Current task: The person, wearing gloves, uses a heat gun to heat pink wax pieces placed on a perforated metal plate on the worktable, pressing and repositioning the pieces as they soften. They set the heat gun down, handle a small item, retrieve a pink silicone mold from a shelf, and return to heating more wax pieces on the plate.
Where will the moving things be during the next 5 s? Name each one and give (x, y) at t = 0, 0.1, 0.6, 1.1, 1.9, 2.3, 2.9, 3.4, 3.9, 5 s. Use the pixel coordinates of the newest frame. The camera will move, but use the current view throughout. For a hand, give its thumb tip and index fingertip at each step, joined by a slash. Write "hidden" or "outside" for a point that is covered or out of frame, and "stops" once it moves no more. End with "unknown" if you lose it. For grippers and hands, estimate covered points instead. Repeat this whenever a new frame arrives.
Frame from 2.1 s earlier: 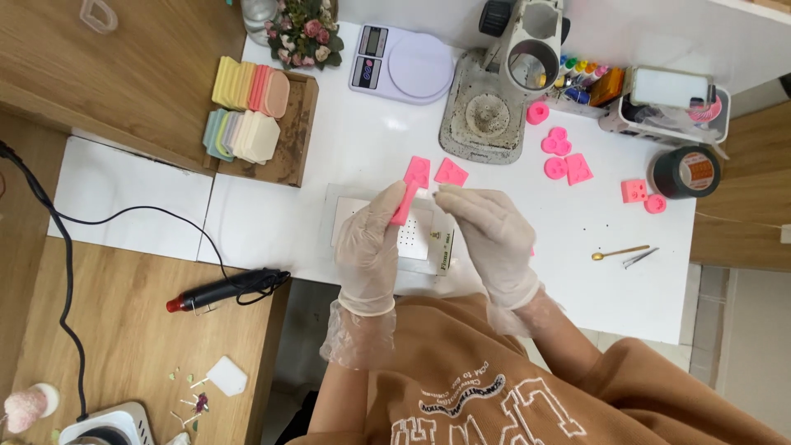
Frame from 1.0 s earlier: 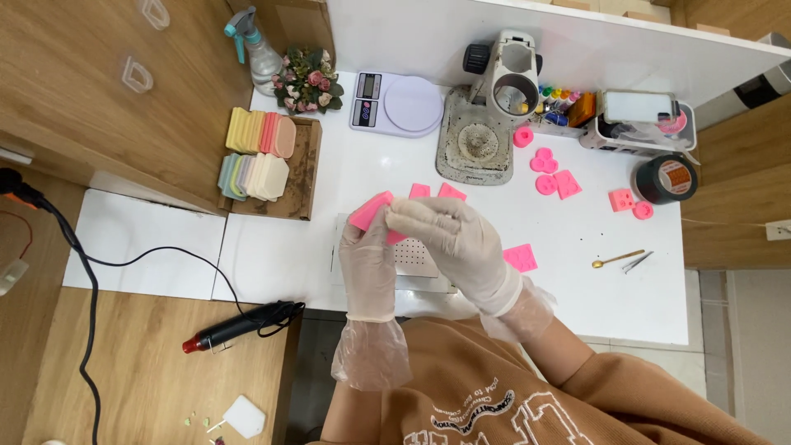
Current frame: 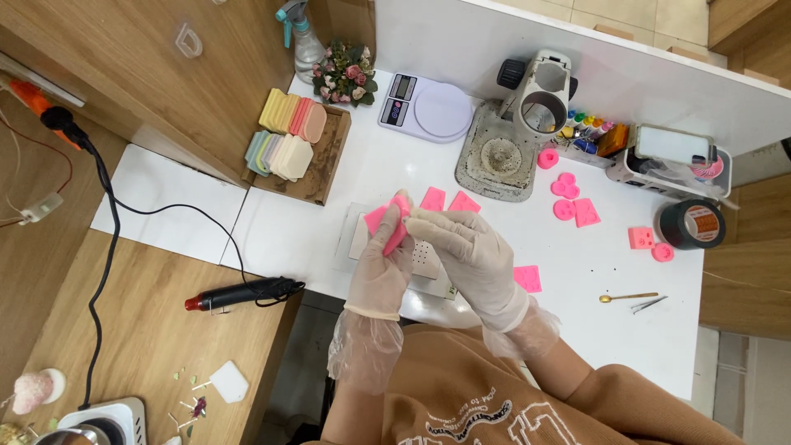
pink shell-pattern silicone mold: (388, 222) (387, 216) (400, 236) (378, 227) outside hidden hidden hidden hidden hidden
crumpled white tissue: (410, 222) (411, 230) (435, 224) (457, 219) hidden hidden outside outside outside hidden
left hand: (387, 214)/(398, 201) (381, 207)/(388, 195) (386, 221)/(386, 208) (386, 224)/(359, 201) (71, 243)/(10, 225) unknown
right hand: (424, 239)/(414, 223) (427, 246)/(421, 233) (419, 243)/(400, 225) (465, 210)/(452, 191) (152, 180)/(162, 188) unknown

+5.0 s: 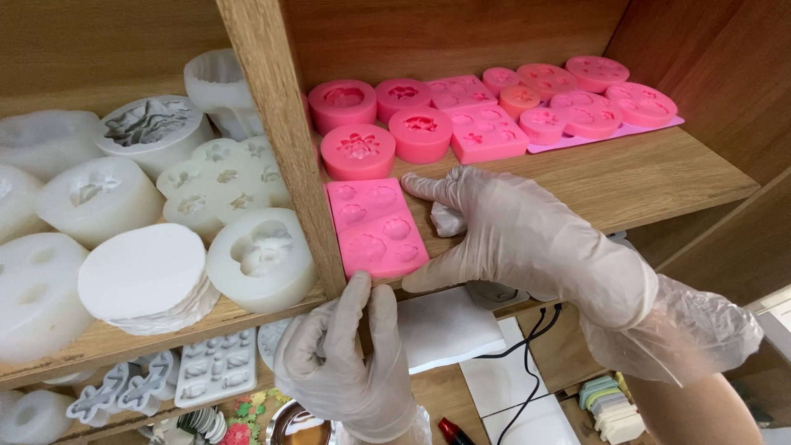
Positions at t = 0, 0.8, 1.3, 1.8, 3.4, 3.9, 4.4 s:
flat pink rectangular leaf mold: hidden hidden outside outside hidden (736, 274) (557, 211)
crumpled white tissue: (447, 219) outside outside hidden hidden outside (608, 293)
left hand: (382, 280)/(362, 282) outside outside outside outside outside outside
right hand: (405, 291)/(409, 193) outside outside outside unknown

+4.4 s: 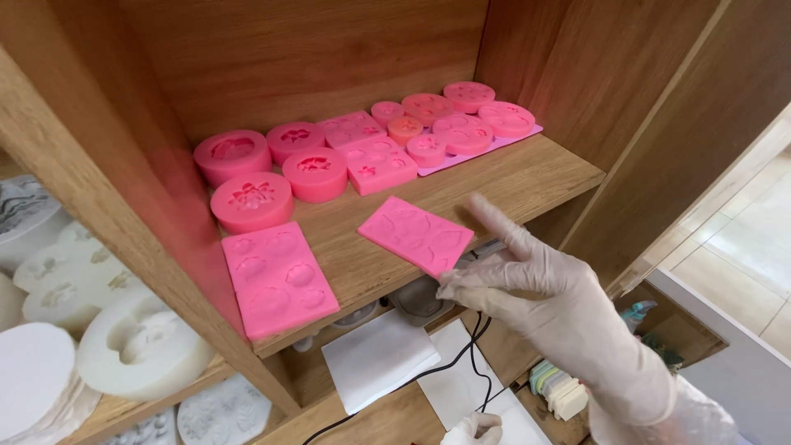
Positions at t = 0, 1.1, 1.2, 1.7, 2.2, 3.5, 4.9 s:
flat pink rectangular leaf mold: (415, 235) (356, 185) (341, 211) (367, 269) outside outside outside
crumpled white tissue: (455, 282) (401, 180) (381, 239) (414, 261) outside outside hidden
left hand: (497, 429)/(494, 421) (439, 333)/(382, 284) (440, 335)/(385, 286) (433, 345)/(393, 307) outside outside outside
right hand: (468, 304)/(455, 285) (399, 196)/(399, 221) (389, 231)/(379, 239) (426, 268)/(411, 269) outside outside outside

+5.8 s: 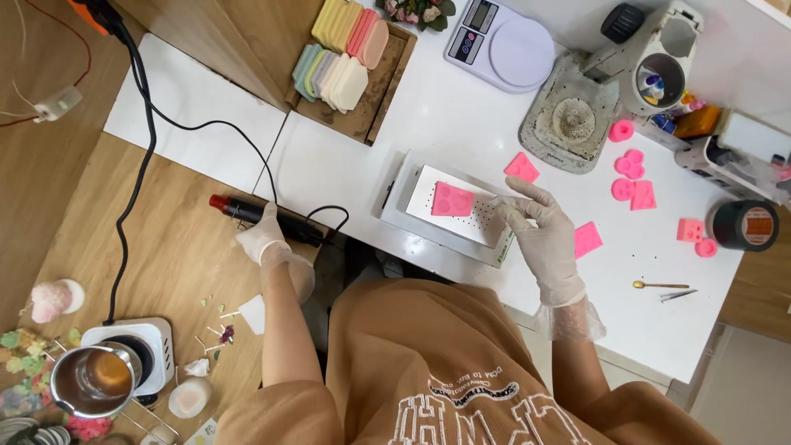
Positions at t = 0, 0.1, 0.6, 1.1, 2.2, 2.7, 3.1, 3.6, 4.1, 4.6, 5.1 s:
black heat gun with red nozzle: (266, 218) (266, 216) (259, 215) (268, 201) (356, 195) (343, 159) (402, 136) (441, 129) (451, 141) (442, 136) (436, 137)
crumpled white tissue: (497, 208) (500, 207) (525, 199) (516, 203) (499, 211) (490, 209) (481, 215) (475, 218) (472, 241) (463, 242) (461, 235)
left hand: (273, 202)/(243, 233) (274, 202)/(246, 233) (284, 243)/(261, 239) (282, 201)/(283, 193) (369, 186)/(355, 157) (349, 131)/(315, 91) (425, 131)/(401, 100) (465, 137)/(459, 83) (475, 148)/(466, 125) (466, 143)/(453, 117) (458, 147)/(447, 120)
right hand: (501, 212)/(500, 201) (503, 210)/(502, 201) (522, 205)/(522, 194) (519, 211)/(517, 198) (505, 218)/(497, 211) (501, 221)/(498, 214) (490, 227)/(488, 225) (486, 229)/(480, 222) (474, 246)/(474, 236) (467, 247)/(467, 239) (465, 240)/(466, 234)

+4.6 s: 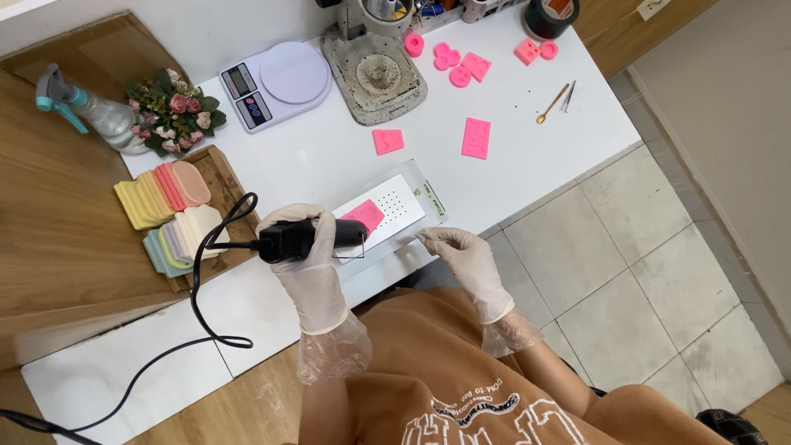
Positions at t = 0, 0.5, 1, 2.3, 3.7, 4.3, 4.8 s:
black heat gun with red nozzle: (310, 237) (307, 245) (284, 254) (311, 220) (309, 216) (288, 235) (291, 234)
crumpled white tissue: (426, 240) (419, 239) (371, 224) (396, 208) (381, 212) (376, 207) (394, 207)
left hand: (331, 216)/(301, 217) (329, 226)/(299, 225) (310, 232)/(271, 235) (344, 200)/(309, 196) (335, 193)/(303, 193) (307, 215)/(269, 219) (311, 211)/(278, 215)
right hand: (432, 242)/(426, 233) (424, 240)/(421, 233) (369, 229)/(366, 219) (399, 213)/(399, 200) (381, 214)/(384, 222) (374, 206)/(376, 210) (397, 211)/(393, 202)

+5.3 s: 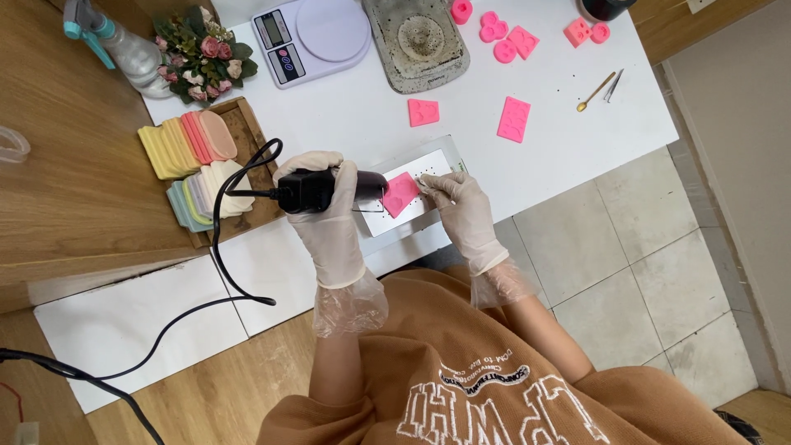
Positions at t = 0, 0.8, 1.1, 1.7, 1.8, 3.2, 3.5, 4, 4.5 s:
black heat gun with red nozzle: (328, 189) (328, 190) (339, 186) (349, 193) (349, 193) (355, 160) (302, 213) (279, 280) (262, 287)
left hand: (355, 170)/(320, 168) (353, 169)/(319, 168) (367, 168)/(334, 164) (382, 176)/(350, 169) (383, 175)/(352, 169) (394, 150)/(326, 98) (338, 193)/(290, 150) (305, 242)/(282, 248) (310, 263)/(281, 245)

